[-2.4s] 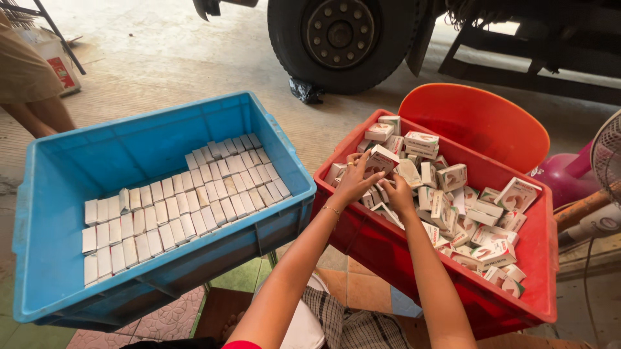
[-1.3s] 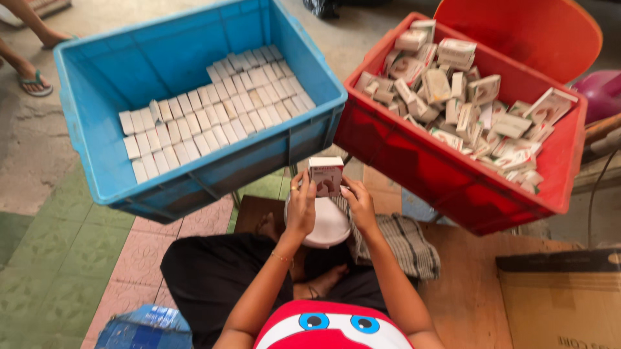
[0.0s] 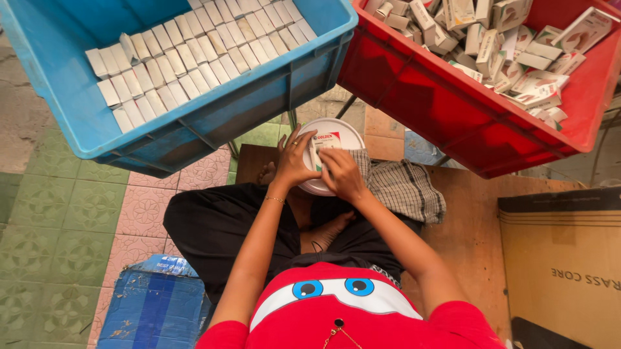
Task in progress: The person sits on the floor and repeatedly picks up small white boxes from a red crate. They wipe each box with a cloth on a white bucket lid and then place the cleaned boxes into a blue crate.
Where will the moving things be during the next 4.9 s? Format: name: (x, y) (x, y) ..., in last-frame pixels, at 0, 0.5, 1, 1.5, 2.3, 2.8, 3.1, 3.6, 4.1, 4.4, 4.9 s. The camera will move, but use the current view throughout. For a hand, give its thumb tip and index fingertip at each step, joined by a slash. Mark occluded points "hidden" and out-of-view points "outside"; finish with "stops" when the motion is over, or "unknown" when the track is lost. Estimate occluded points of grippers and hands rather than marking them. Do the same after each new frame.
left hand: (322, 175)/(316, 131) (322, 181)/(319, 138) (327, 187)/(319, 138) (323, 181)/(318, 136) (325, 178)/(308, 146) (324, 178)/(313, 145) (325, 178)/(311, 142) (322, 181)/(314, 136) (322, 179)/(314, 138) (322, 178)/(310, 136) (321, 179)/(306, 139)
right hand: (321, 165)/(318, 154) (318, 178)/(314, 157) (315, 180)/(316, 153) (327, 175)/(323, 156) (321, 180)/(316, 160) (322, 169)/(316, 151) (325, 170)/(319, 150) (320, 175)/(313, 158) (327, 170)/(321, 154) (323, 165)/(319, 149) (321, 171)/(317, 156)

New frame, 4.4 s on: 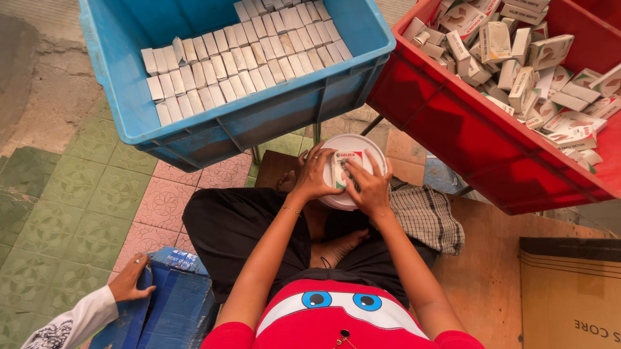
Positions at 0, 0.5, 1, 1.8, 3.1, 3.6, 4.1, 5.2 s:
small white printed box: (347, 169) (346, 169) (346, 170) (349, 170) (348, 170) (347, 170) (347, 170) (360, 168)
left hand: (342, 193)/(336, 151) (342, 193)/(332, 153) (342, 193)/(332, 153) (344, 192)/(335, 153) (343, 192)/(331, 152) (342, 192)/(331, 153) (343, 193)/(332, 153) (367, 195)/(363, 146)
right hand: (346, 180)/(344, 164) (343, 185)/(341, 170) (352, 176)/(349, 165) (337, 194)/(336, 174) (350, 182)/(348, 168) (340, 198)/(337, 178) (335, 199)/(336, 171) (378, 174)/(374, 168)

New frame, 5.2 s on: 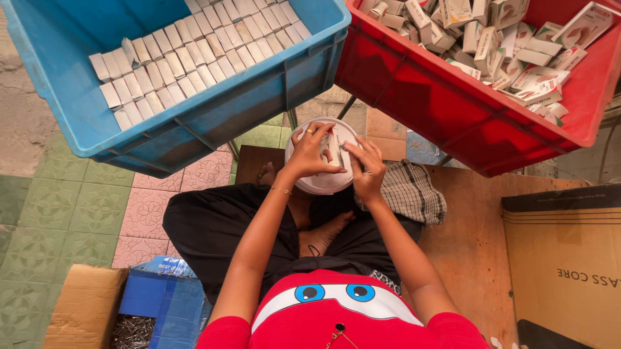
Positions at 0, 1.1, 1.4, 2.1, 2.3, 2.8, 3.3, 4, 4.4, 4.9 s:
small white printed box: (333, 148) (315, 150) (315, 150) (314, 149) (319, 149) (317, 151) stops
checkered cloth: (408, 191) (396, 187) (396, 188) (395, 187) (397, 186) (395, 185) (399, 188) (397, 189) (394, 188) (393, 186)
left hand: (343, 175)/(333, 126) (314, 180)/(313, 132) (315, 179)/(313, 132) (312, 178)/(311, 133) (320, 177)/(317, 131) (311, 178)/(307, 128) (316, 177)/(308, 132) (317, 181)/(307, 136) stops
right hand: (349, 152)/(344, 146) (322, 179)/(304, 165) (317, 189)/(303, 169) (311, 180)/(298, 159) (320, 175)/(311, 164) (316, 178)/(309, 164) (312, 166)/(315, 138) (311, 177)/(320, 149) (311, 162)/(324, 141) (302, 182)/(305, 155)

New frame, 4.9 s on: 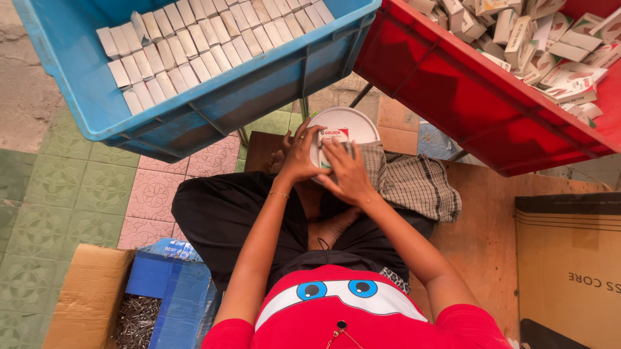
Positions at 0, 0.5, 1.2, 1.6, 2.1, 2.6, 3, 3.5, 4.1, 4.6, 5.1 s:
left hand: (332, 171)/(322, 129) (333, 173)/(320, 131) (334, 174)/(322, 130) (333, 172)/(321, 130) (330, 171)/(319, 129) (332, 173)/(320, 130) (332, 174)/(321, 130) (329, 172)/(320, 129) (329, 170)/(320, 129) (331, 172)/(321, 130) (341, 172)/(334, 123)
right hand: (317, 176)/(321, 148) (332, 150)/(338, 131) (336, 161)/(343, 138) (339, 170)/(342, 152) (320, 180)/(314, 158) (331, 155)/(333, 133) (334, 166)/(331, 150) (326, 181)/(320, 164) (307, 177)/(316, 144) (323, 176)/(330, 147) (332, 172)/(339, 146)

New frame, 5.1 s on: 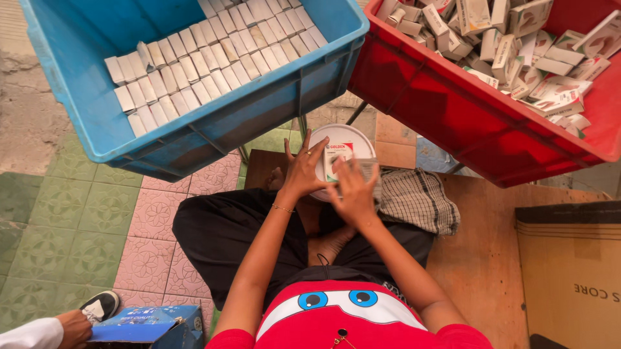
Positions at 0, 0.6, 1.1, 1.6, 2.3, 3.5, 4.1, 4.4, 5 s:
left hand: (337, 186)/(328, 140) (332, 187)/(327, 143) (347, 192)/(332, 140) (346, 183)/(343, 136) (340, 195)/(333, 142) (347, 192)/(338, 144) stops
right hand: (328, 186)/(334, 161) (329, 198)/(330, 178) (366, 173)/(367, 169) (363, 171)/(362, 171) (338, 178)/(329, 167) (351, 176)/(332, 159) (345, 193)/(323, 182) (340, 197)/(320, 184) (347, 193)/(329, 176)

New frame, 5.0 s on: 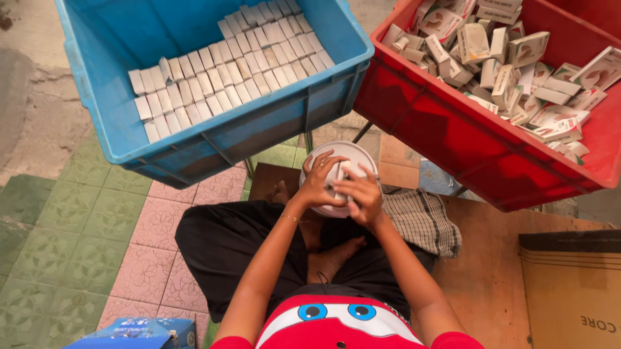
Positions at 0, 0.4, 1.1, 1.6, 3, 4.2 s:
left hand: (348, 205)/(347, 160) (345, 210)/(342, 158) (330, 208)/(330, 165) (329, 207)/(330, 164) (329, 211)/(330, 167) (324, 206)/(329, 166)
right hand: (349, 206)/(333, 189) (347, 204)/(341, 177) (321, 212)/(325, 184) (328, 195)/(340, 170) (324, 204)/(327, 183) (326, 200)/(331, 180)

